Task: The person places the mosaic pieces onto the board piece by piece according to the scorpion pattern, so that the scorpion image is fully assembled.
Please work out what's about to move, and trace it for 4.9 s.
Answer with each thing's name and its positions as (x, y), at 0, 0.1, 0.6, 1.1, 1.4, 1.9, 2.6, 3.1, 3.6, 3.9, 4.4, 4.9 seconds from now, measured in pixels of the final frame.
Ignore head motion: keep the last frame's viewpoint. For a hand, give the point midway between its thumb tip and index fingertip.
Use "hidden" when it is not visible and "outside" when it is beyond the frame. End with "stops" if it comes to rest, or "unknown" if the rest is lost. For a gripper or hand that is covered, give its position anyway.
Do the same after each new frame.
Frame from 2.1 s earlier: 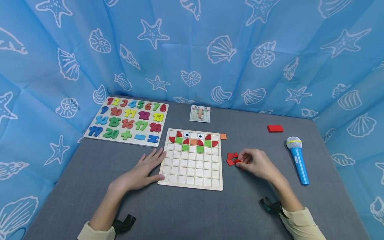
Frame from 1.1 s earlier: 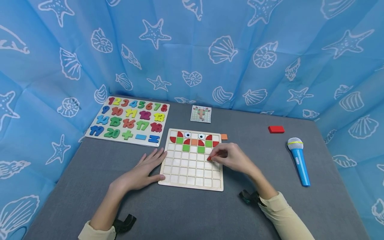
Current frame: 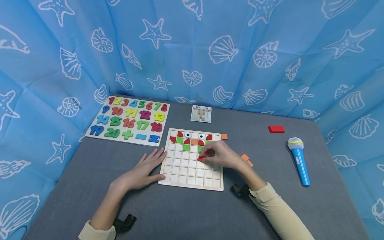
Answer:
red quarter-circle tile: (231, 163) (231, 163) (231, 163) (231, 163) (231, 163) (231, 163) (231, 163) (228, 161) (210, 155) (198, 155) (190, 153) (186, 153)
right hand: (204, 160) (204, 159) (201, 159) (203, 158) (208, 155) (228, 158) (234, 164) (230, 164) (211, 158) (200, 158) (193, 154) (187, 155)

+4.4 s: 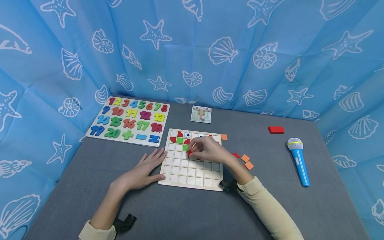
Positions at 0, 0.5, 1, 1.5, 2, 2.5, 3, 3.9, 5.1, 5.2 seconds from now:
orange square tile: (224, 137) (224, 137) (224, 137) (224, 137) (224, 137) (224, 137) (228, 138) (211, 145) (194, 148) (194, 149)
right hand: (193, 155) (187, 155) (186, 156) (193, 156) (214, 146) (227, 137) (230, 138) (217, 145) (199, 151) (200, 151)

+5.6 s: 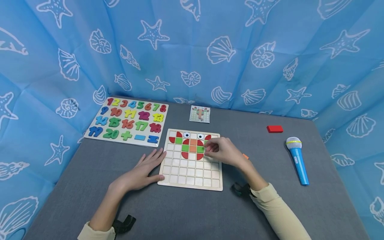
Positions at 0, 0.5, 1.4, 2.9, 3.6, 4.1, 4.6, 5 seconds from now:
orange square tile: (246, 157) (245, 156) (244, 156) (196, 155) (192, 156) stops
right hand: (208, 152) (234, 153) (246, 155) (200, 157) (199, 158) (217, 160) (248, 164) (252, 166)

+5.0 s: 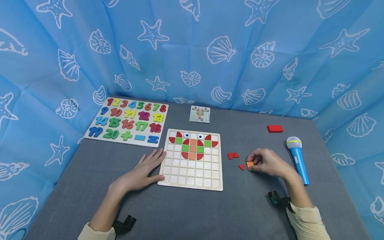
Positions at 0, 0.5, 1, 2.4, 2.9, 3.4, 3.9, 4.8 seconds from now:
orange square tile: (250, 165) (243, 161) (217, 160) (191, 163) stops
red quarter-circle tile: (230, 156) (230, 156) (230, 156) (230, 156) (230, 156) (231, 156) (231, 156) (208, 164)
right hand: (252, 166) (248, 159) (223, 160) (196, 165) (201, 163) (224, 156) (235, 157) (212, 164)

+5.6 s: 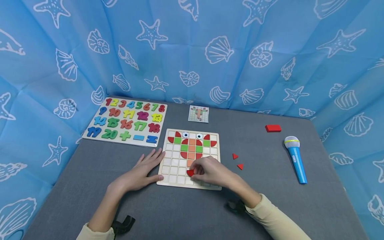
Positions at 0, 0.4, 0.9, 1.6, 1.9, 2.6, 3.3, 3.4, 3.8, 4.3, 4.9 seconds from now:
red triangle tile: (235, 157) (235, 157) (235, 156) (235, 156) (235, 155) (220, 160) (198, 174) stops
right hand: (195, 176) (196, 173) (212, 165) (238, 157) (238, 157) (224, 161) (201, 174) (200, 174) (201, 172) (203, 172) (225, 170)

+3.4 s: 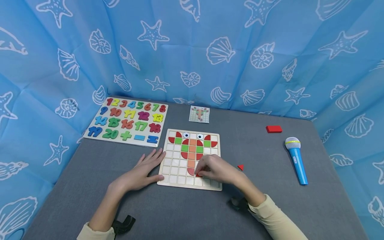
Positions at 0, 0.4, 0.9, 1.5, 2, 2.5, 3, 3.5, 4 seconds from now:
red triangle tile: (241, 167) (241, 167) (241, 167) (241, 167) (241, 167) (241, 167) (235, 168) (206, 180) (200, 180)
right hand: (201, 175) (201, 173) (203, 173) (226, 171) (242, 169) (243, 170) (236, 170) (211, 182) (203, 182)

